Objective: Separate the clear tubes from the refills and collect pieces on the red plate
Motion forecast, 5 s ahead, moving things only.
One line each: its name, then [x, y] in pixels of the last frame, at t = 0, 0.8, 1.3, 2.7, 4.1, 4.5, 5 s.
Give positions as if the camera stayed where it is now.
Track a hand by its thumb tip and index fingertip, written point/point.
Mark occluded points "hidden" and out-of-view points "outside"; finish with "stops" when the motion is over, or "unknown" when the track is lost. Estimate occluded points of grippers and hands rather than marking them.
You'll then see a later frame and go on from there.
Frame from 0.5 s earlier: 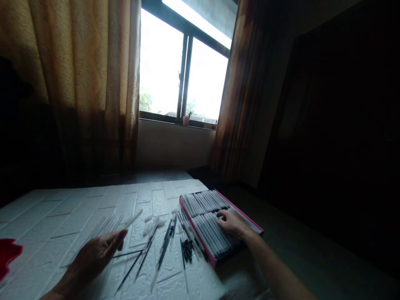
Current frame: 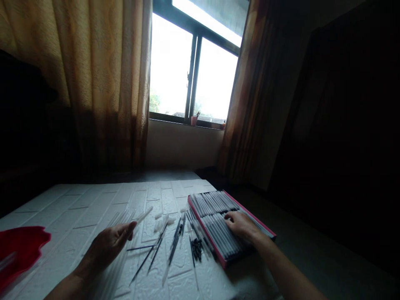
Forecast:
clear pen tube: [140, 218] [134, 221] [126, 221] [139, 224] [140, 221] [141, 225] [143, 225]
black ink refill: [143, 264] [143, 264] [143, 264] [143, 264] [143, 264] [137, 267] [175, 213]
left hand: [136, 224]/[128, 243] [129, 219]/[122, 239] [121, 215]/[117, 234] [131, 222]/[130, 229] [135, 228]/[133, 237] [135, 229]/[136, 231] [137, 232]/[137, 232]
right hand: [226, 220]/[223, 219] [174, 220]/[172, 222] [151, 217]/[145, 213] [160, 223]/[159, 225] [159, 241]/[155, 242] [145, 256]/[144, 262] [174, 213]/[173, 207]

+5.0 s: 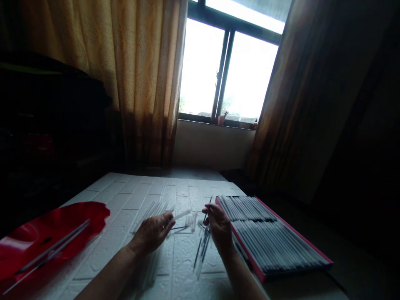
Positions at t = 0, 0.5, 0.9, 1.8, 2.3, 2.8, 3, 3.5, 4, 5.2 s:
clear pen tube: [177, 217] [181, 219] [182, 220] [180, 215] [184, 219] [183, 219] [181, 217] [170, 206] [163, 197] [173, 215]
small black pen plug: hidden hidden hidden hidden [228, 231] [201, 214] [200, 209] [178, 199] [172, 191] [186, 210]
left hand: [172, 222]/[172, 222] [175, 224]/[172, 229] [176, 225]/[173, 230] [177, 220]/[175, 228] [179, 225]/[176, 231] [177, 224]/[181, 222] [176, 221]/[179, 219] [167, 209]/[168, 207] [160, 201]/[161, 200] [168, 221]/[170, 218]
right hand: [207, 210]/[206, 205] [212, 207]/[206, 208] [209, 209]/[204, 209] [232, 233]/[226, 237] [235, 234]/[232, 238] [201, 214]/[198, 211] [199, 210]/[196, 207] [183, 202]/[177, 200] [174, 193]/[168, 189] [186, 210]/[185, 210]

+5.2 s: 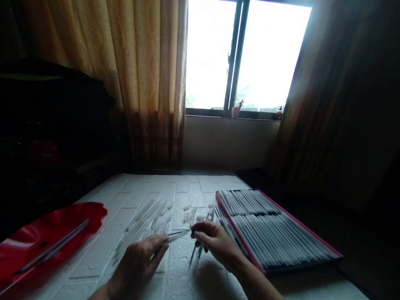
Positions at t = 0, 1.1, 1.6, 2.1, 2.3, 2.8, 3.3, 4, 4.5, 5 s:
clear pen tube: [175, 238] [181, 236] [182, 237] [181, 240] [182, 241] [186, 246] [185, 243] [185, 242] [184, 240] [185, 246]
left hand: [168, 245]/[172, 240] [173, 242]/[177, 237] [175, 243]/[177, 237] [174, 245]/[178, 241] [175, 246]/[179, 242] [177, 248]/[181, 245] [176, 248]/[180, 245] [174, 247]/[178, 245] [175, 246]/[178, 244] [177, 250]/[181, 244]
right hand: [191, 232]/[191, 230] [194, 235]/[194, 231] [193, 233]/[192, 231] [192, 237]/[192, 234] [194, 238]/[191, 237] [199, 235]/[200, 254] [199, 237]/[200, 251] [199, 238]/[198, 245] [199, 241]/[196, 241] [197, 244]/[192, 242]

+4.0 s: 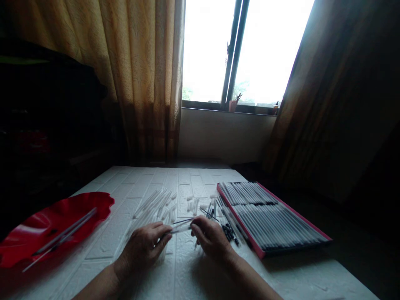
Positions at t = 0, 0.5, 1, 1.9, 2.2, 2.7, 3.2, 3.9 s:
clear pen tube: [179, 229] [178, 227] [179, 233] [286, 232] hidden hidden hidden hidden
left hand: [169, 234]/[173, 232] [169, 233]/[172, 231] [171, 236]/[176, 231] [167, 227]/[171, 214] [166, 228]/[171, 214] [167, 229]/[171, 217] [168, 228]/[171, 219] [168, 228]/[172, 220]
right hand: [192, 226]/[191, 232] [193, 228]/[190, 228] [191, 231]/[186, 229] [288, 232]/[285, 231] [286, 233]/[283, 230] [247, 232]/[247, 233] [249, 231]/[247, 232] [236, 237]/[233, 240]

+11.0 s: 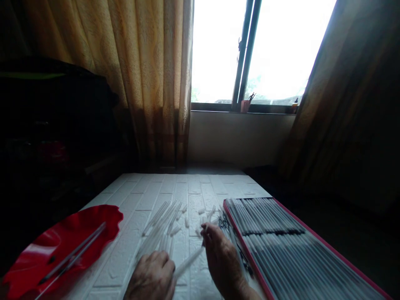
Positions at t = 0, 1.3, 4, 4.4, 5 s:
clear pen tube: [186, 263] [170, 277] hidden [170, 269] [173, 273]
black ink refill: [205, 234] [194, 254] hidden hidden hidden
left hand: [167, 275]/[170, 275] [176, 275]/[183, 265] unknown
right hand: [207, 235]/[200, 231] [217, 239]/[225, 218] [229, 246]/[219, 247] [214, 258]/[206, 258] [206, 258]/[202, 258]

